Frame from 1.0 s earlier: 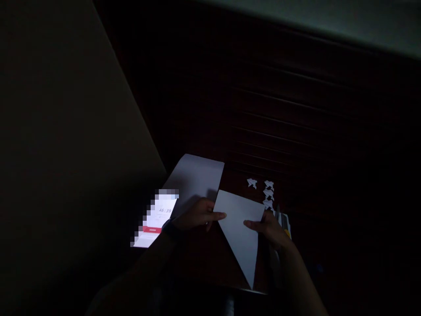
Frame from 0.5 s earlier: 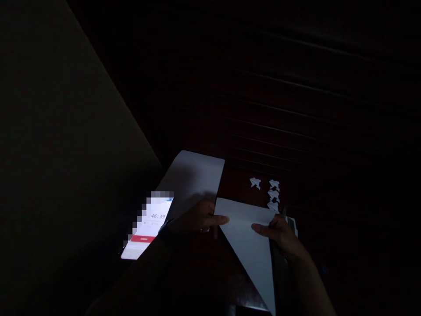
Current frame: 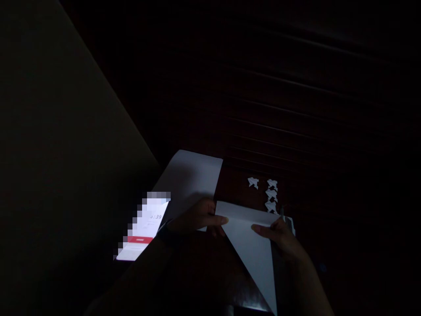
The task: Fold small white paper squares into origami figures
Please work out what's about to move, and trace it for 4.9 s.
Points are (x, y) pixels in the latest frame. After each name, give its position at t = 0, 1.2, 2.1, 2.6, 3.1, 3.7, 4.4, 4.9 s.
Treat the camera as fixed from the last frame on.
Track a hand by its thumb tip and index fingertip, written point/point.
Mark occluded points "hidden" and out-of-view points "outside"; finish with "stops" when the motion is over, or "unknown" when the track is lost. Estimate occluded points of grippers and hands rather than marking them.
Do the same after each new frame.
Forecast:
folded white paper sheet: (251, 241) (250, 241) (240, 215) (223, 216) (241, 234) (239, 235) (239, 239) (235, 239)
left hand: (228, 222)/(230, 225) (225, 213)/(231, 211) (228, 200)/(235, 200) (230, 205)/(231, 203) unknown
right hand: (257, 227)/(253, 221) (258, 226)/(260, 225) (251, 214)/(249, 203) (253, 217)/(248, 201) (258, 236)/(247, 227) (249, 213)/(243, 212) (249, 207)/(239, 206) (247, 211)/(240, 208)

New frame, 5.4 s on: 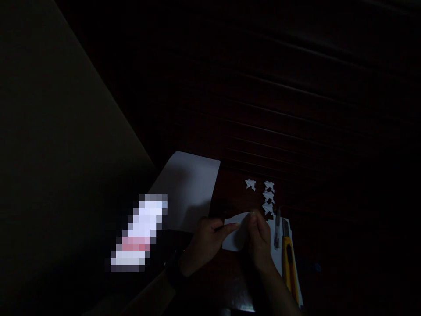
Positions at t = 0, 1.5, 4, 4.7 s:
folded white paper sheet: (236, 233) (227, 245) (229, 243) (225, 236)
left hand: (235, 226)/(233, 235) (234, 222)/(234, 232) (228, 216)/(227, 227) (219, 200)/(230, 213)
right hand: (253, 215)/(247, 227) (245, 207)/(237, 217) (235, 215)/(232, 220) (239, 208)/(234, 223)

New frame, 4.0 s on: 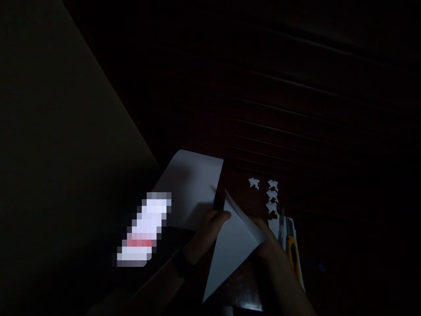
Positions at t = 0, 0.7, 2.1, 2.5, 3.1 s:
folded white paper sheet: (233, 241) (229, 234) (220, 222) stops
left hand: (232, 214)/(231, 225) (223, 198)/(234, 212) (220, 211)/(225, 214) (224, 207)/(225, 213) (220, 208)/(222, 216)
right hand: (239, 214)/(235, 218) (243, 207)/(238, 221) (240, 218)/(237, 224) (240, 217)/(242, 225) (240, 218)/(243, 231)

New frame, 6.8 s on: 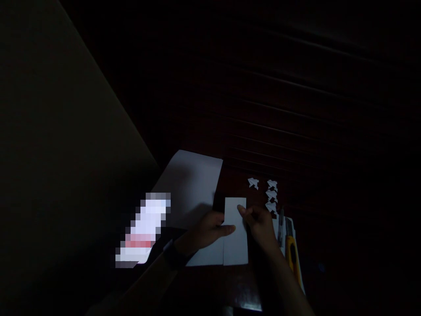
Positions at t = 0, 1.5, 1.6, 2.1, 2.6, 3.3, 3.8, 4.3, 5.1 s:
folded white paper sheet: (229, 240) (219, 214) (219, 214) (226, 225) (236, 259) (248, 244) (241, 261) (231, 256) outside
left hand: (236, 230)/(237, 232) (223, 202)/(225, 203) (222, 201)/(224, 202) (227, 208)/(230, 205) (232, 238)/(233, 241) (221, 210)/(224, 210) (235, 236)/(233, 241) (227, 230)/(226, 234) (175, 311)/(182, 300)
right hand: (243, 207)/(247, 221) (239, 212)/(242, 226) (241, 211)/(246, 228) (242, 213)/(242, 218) (236, 236)/(235, 240) (248, 226)/(251, 230) (241, 236)/(242, 245) (247, 238)/(247, 247) outside

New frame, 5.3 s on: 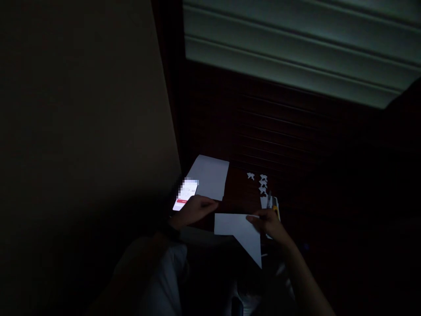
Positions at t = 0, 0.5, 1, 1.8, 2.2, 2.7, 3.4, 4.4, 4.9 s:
folded white paper sheet: (243, 231) (242, 259) (236, 239) (243, 244) (247, 242) (243, 258) (229, 208) (231, 211) (233, 212)
yellow utility knife: (275, 207) (275, 207) (275, 207) (275, 207) (275, 207) (275, 207) (275, 208) (254, 215) (240, 222)
left hand: (217, 208)/(219, 207) (241, 236)/(242, 239) (227, 227)/(228, 227) (230, 238)/(233, 238) (231, 234)/(233, 227) (237, 242)/(238, 248) (217, 219)/(218, 211) (234, 237)/(238, 219) (224, 224)/(225, 221)
right hand: (249, 216)/(251, 225) (251, 243)/(245, 247) unknown

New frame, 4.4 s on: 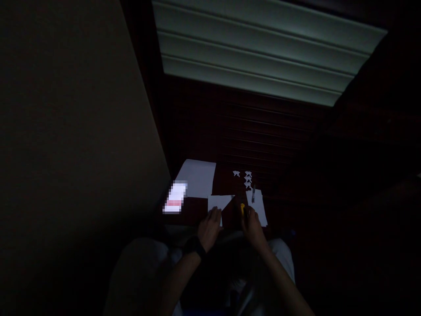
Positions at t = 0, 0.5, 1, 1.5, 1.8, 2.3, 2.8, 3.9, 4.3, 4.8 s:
folded white paper sheet: (218, 205) (219, 205) (220, 204) (222, 206) (223, 206) (222, 207) (222, 207) (222, 207) (223, 209) (224, 214)
yellow utility knife: (243, 209) (230, 216) (234, 220) (234, 224) (235, 228) (234, 229) (234, 231) (231, 233) (249, 229) (249, 224)
left hand: (222, 228)/(224, 211) (211, 216)/(213, 214) (226, 212)/(227, 209) (229, 211)/(231, 201) (232, 211)/(235, 201) (232, 211)/(235, 201) (232, 211)/(235, 201) (232, 210)/(235, 201) (221, 215)/(230, 201) (222, 225)/(228, 210)
right hand: (246, 216)/(247, 207) (234, 228)/(232, 220) (240, 232)/(237, 219) (242, 236)/(238, 224) (242, 237)/(239, 227) (240, 239)/(237, 227) (241, 244)/(238, 231) (239, 250)/(235, 235) (254, 239)/(252, 231) (253, 231)/(252, 226)

